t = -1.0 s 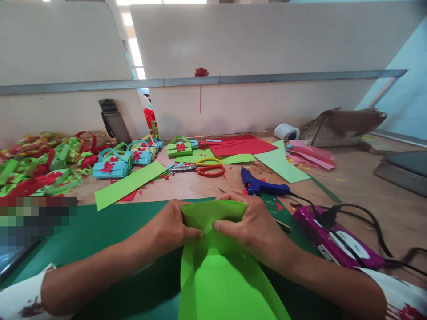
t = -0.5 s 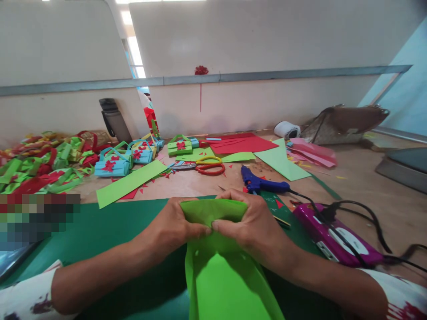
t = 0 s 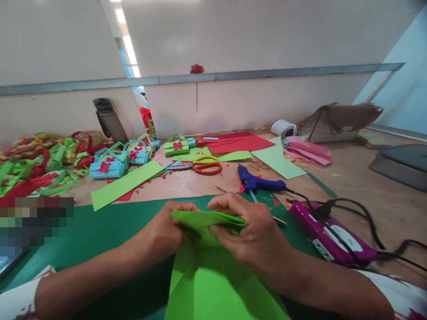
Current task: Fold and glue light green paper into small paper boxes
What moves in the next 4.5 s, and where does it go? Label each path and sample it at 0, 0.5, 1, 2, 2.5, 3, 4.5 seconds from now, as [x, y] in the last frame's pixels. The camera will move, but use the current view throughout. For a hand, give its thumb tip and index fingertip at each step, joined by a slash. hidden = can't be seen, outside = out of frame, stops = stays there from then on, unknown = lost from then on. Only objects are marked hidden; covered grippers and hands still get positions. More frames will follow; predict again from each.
light green paper sheet: [215, 271] [213, 260] [217, 255] [215, 261] [214, 265] [215, 270] [209, 266]
right hand: [217, 223]/[210, 216] [221, 210]/[216, 201] [220, 209]/[215, 200] [213, 223]/[207, 223] [219, 224]/[213, 223] [221, 236]/[220, 233] [216, 225]/[212, 233]

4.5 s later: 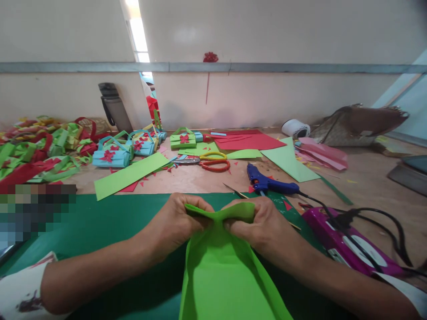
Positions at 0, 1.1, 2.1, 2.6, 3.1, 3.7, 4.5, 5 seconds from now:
light green paper sheet: [223, 271] [218, 278] [216, 294] [216, 298] [212, 298] [213, 282] [212, 279] [216, 280]
left hand: [217, 229]/[219, 225] [207, 233]/[215, 227] [192, 239]/[226, 219] [219, 235]/[218, 219] [203, 229]/[208, 231] [195, 222]/[202, 230] [210, 220]/[208, 230] [204, 220]/[208, 232]
right hand: [230, 227]/[226, 235] [237, 264]/[222, 229] [224, 228]/[224, 230] [217, 229]/[217, 218] [221, 234]/[206, 196] [242, 235]/[216, 204] [241, 226]/[224, 228] [240, 225]/[225, 230]

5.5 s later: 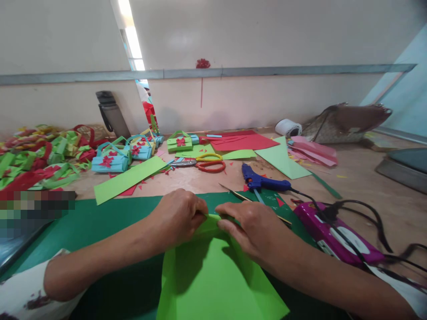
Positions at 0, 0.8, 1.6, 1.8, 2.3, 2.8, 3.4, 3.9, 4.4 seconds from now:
light green paper sheet: [212, 274] [214, 275] [212, 271] [210, 268] [210, 251] [207, 255] [206, 260] stops
left hand: [198, 216]/[199, 229] [197, 222]/[200, 233] [196, 217]/[209, 222] [194, 214]/[196, 225] [183, 212]/[206, 212] [185, 207]/[200, 216] [186, 211]/[196, 224] [186, 212]/[199, 222] [184, 212]/[193, 223]
right hand: [224, 222]/[217, 224] [237, 225]/[227, 228] [222, 214]/[223, 220] [218, 210]/[221, 217] [219, 203]/[225, 213] [217, 207]/[223, 220] [210, 210]/[218, 222] [214, 211]/[211, 217] [214, 213]/[193, 215]

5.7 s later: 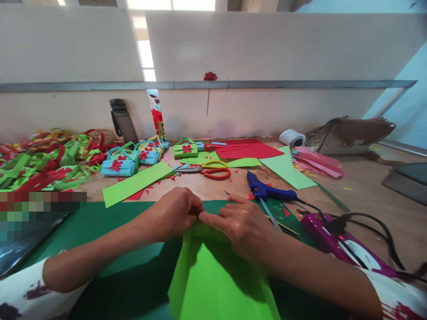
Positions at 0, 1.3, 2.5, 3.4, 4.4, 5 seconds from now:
light green paper sheet: [215, 276] [217, 280] [218, 272] [214, 263] [216, 266] [217, 268]
left hand: [195, 221]/[198, 227] [196, 222]/[207, 231] unknown
right hand: [219, 221]/[204, 221] [211, 224]/[216, 229] [222, 212]/[220, 224] [234, 225]/[226, 208] [243, 218]/[239, 225] [240, 221]/[240, 229]

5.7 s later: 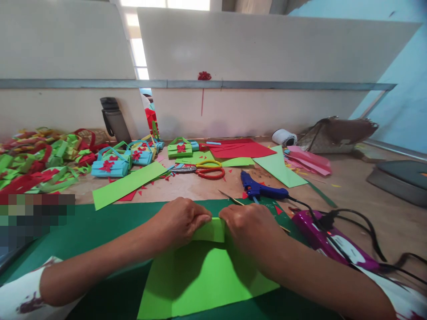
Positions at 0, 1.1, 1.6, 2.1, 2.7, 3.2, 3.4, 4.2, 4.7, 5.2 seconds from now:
light green paper sheet: [206, 268] [205, 265] [204, 265] [203, 265] [210, 254] [210, 251] [212, 251] [209, 255] stops
left hand: [210, 217]/[202, 234] [203, 215]/[194, 228] [203, 217]/[198, 228] [204, 218]/[203, 226] [192, 208]/[191, 217] [198, 208]/[192, 220] [194, 208]/[196, 216] [191, 212]/[193, 225] [200, 211]/[196, 226] [194, 215]/[198, 222]
right hand: [234, 221]/[229, 228] [222, 213]/[222, 221] [224, 218]/[221, 229] [228, 218]/[224, 230] [233, 211]/[225, 218] [235, 210]/[225, 214] [236, 211]/[225, 214] [226, 213]/[220, 221] [222, 207]/[220, 218] [218, 209]/[217, 220]

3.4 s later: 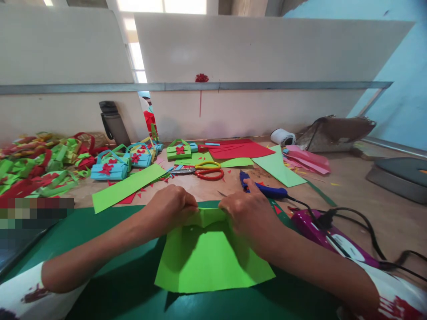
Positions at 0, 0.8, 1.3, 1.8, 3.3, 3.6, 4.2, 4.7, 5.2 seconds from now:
left hand: [193, 209]/[195, 217] [190, 214]/[192, 226] [198, 213]/[195, 228] [193, 217]/[197, 224] [200, 210]/[194, 219] [199, 208]/[192, 217] [205, 211]/[203, 218] [199, 204]/[194, 216] [193, 201]/[194, 213]
right hand: [234, 211]/[224, 215] [224, 214]/[219, 222] [221, 208]/[218, 219] [216, 210]/[216, 221] [224, 207]/[219, 215] [232, 208]/[225, 213] [220, 210]/[216, 218] [234, 209]/[225, 216] [236, 210]/[227, 213]

